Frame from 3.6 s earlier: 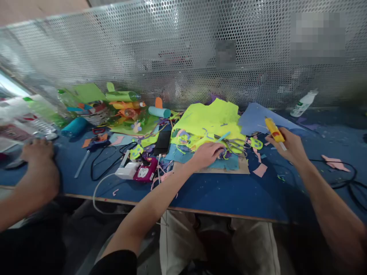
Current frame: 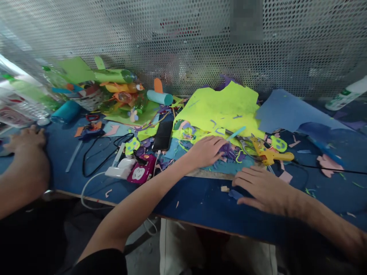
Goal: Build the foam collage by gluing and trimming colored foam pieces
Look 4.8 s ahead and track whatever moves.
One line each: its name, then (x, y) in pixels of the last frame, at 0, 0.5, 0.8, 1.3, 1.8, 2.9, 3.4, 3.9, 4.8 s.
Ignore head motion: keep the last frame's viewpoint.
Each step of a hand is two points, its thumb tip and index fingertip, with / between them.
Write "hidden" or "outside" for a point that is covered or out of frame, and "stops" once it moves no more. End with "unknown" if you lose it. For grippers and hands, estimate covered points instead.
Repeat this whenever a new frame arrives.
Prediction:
yellow hot glue gun: (270, 156) (270, 156) (270, 156) (270, 156) (270, 156) (284, 150) (251, 158) (297, 139) (285, 157)
small blue foam cutout: (235, 195) (241, 171) (242, 163) (243, 158) (240, 166) (238, 190) (238, 190) (238, 190) (237, 195)
left hand: (224, 153)/(228, 144) (222, 140)/(223, 135) (228, 155)/(234, 151) (221, 148)/(225, 147) (241, 172)/(237, 168) (244, 179)/(243, 168) (235, 162)/(238, 158) (179, 107)/(181, 102) (240, 197)/(237, 191)
right hand: (237, 203)/(233, 190) (246, 176)/(242, 174) (248, 173)/(242, 168) (252, 164)/(249, 159) (247, 169)/(244, 166) (274, 157)/(275, 153) (254, 168)/(251, 155) (282, 144)/(277, 149) (270, 163)/(268, 159)

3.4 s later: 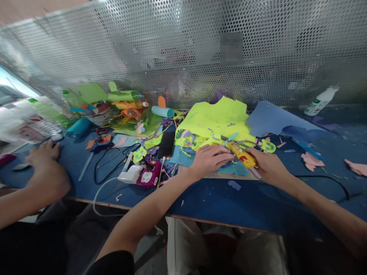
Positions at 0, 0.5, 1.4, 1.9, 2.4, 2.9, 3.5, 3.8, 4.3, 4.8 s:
yellow hot glue gun: (244, 157) (276, 137) (269, 153) (271, 152) (276, 155) (264, 167) (252, 180) (252, 180) (256, 179) (254, 172)
left hand: (230, 160)/(232, 158) (182, 118)/(183, 114) (238, 191)/(235, 187) (234, 191)/(231, 187) (231, 189)/(233, 190) (217, 186)/(224, 186) (220, 190)/(227, 191) stops
right hand: (248, 166)/(244, 155) (267, 143)/(265, 148) (260, 160)/(258, 157) (262, 159)/(260, 155) (276, 164)/(268, 164) unknown

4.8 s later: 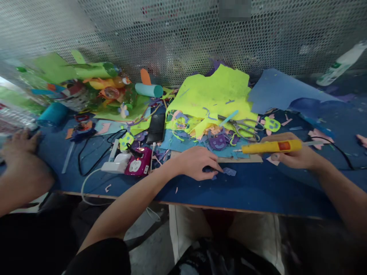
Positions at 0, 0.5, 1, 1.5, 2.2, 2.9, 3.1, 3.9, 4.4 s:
yellow hot glue gun: (254, 154) (252, 148) (253, 143) stops
smaller blue foam piece: (213, 177) (213, 178) (230, 165) (230, 166) (230, 167) hidden hidden hidden hidden
left hand: (217, 174)/(223, 175) (212, 175)/(210, 173) (230, 168)/(224, 160) (228, 169)/(226, 165) (225, 168)/(227, 165) (227, 172)/(225, 169) (228, 169)/(227, 168) (228, 169)/(231, 167) (229, 173)/(230, 174)

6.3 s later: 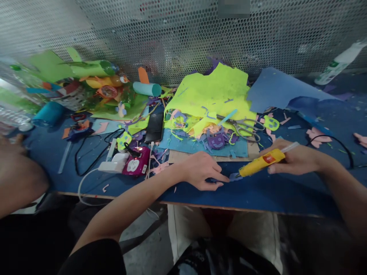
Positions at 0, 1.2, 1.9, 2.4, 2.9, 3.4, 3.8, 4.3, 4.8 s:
yellow hot glue gun: (263, 163) (256, 164) (262, 142) (266, 127) (254, 138) stops
smaller blue foam piece: (213, 181) (213, 181) (213, 181) (215, 179) (225, 177) (234, 172) (236, 175) hidden hidden
left hand: (222, 185)/(229, 184) (221, 183)/(229, 184) (222, 183)/(229, 183) (214, 177)/(216, 168) (224, 180)/(219, 172) (235, 174)/(226, 160) (238, 178)/(231, 163) (232, 179)/(233, 167) (232, 179)/(236, 174)
right hand: (267, 172)/(261, 165) (256, 174)/(258, 170) unknown

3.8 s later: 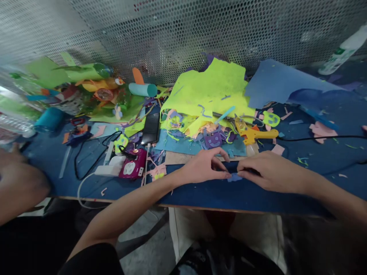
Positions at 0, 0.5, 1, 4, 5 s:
small blue foam cutout: (235, 178) (235, 180) (234, 181) (235, 185) (226, 137)
left hand: (235, 179)/(228, 164) (229, 180)/(231, 167) (230, 180)/(233, 175) (160, 116)/(181, 117) (227, 141)/(223, 137)
right hand: (239, 176)/(243, 177) (238, 178)/(245, 180) (239, 181)/(244, 181) (240, 185)/(240, 179) (232, 139)/(229, 136)

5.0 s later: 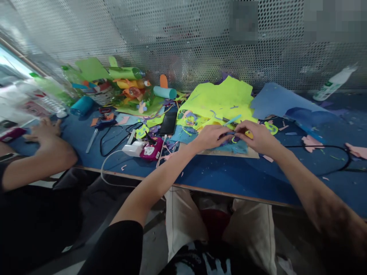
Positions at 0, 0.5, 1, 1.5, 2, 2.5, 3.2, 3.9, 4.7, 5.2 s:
yellow hot glue gun: (250, 135) (250, 135) (250, 135) (250, 135) (250, 135) (255, 137) (264, 134) (277, 136) stops
small blue foam cutout: (233, 134) (236, 130) (237, 131) (235, 130) (237, 130) (230, 123) (228, 122) (234, 127) (236, 129) (235, 126)
left hand: (233, 137)/(230, 135) (232, 132)/(232, 129) (234, 133)/(235, 130) (232, 133)/(233, 130) (231, 133)/(235, 131) (229, 125)/(231, 123) (230, 125)/(227, 123) (234, 131)/(232, 129) (234, 134)/(233, 133) (230, 126)/(231, 123)
right hand: (238, 135)/(235, 133) (240, 134)/(237, 129) (241, 134)/(241, 134) (240, 135)/(236, 129) (241, 133)/(244, 133) (260, 141)/(255, 131) (263, 127)/(260, 117) (240, 128)/(236, 130) (239, 132)/(237, 133) (240, 128)/(238, 130)

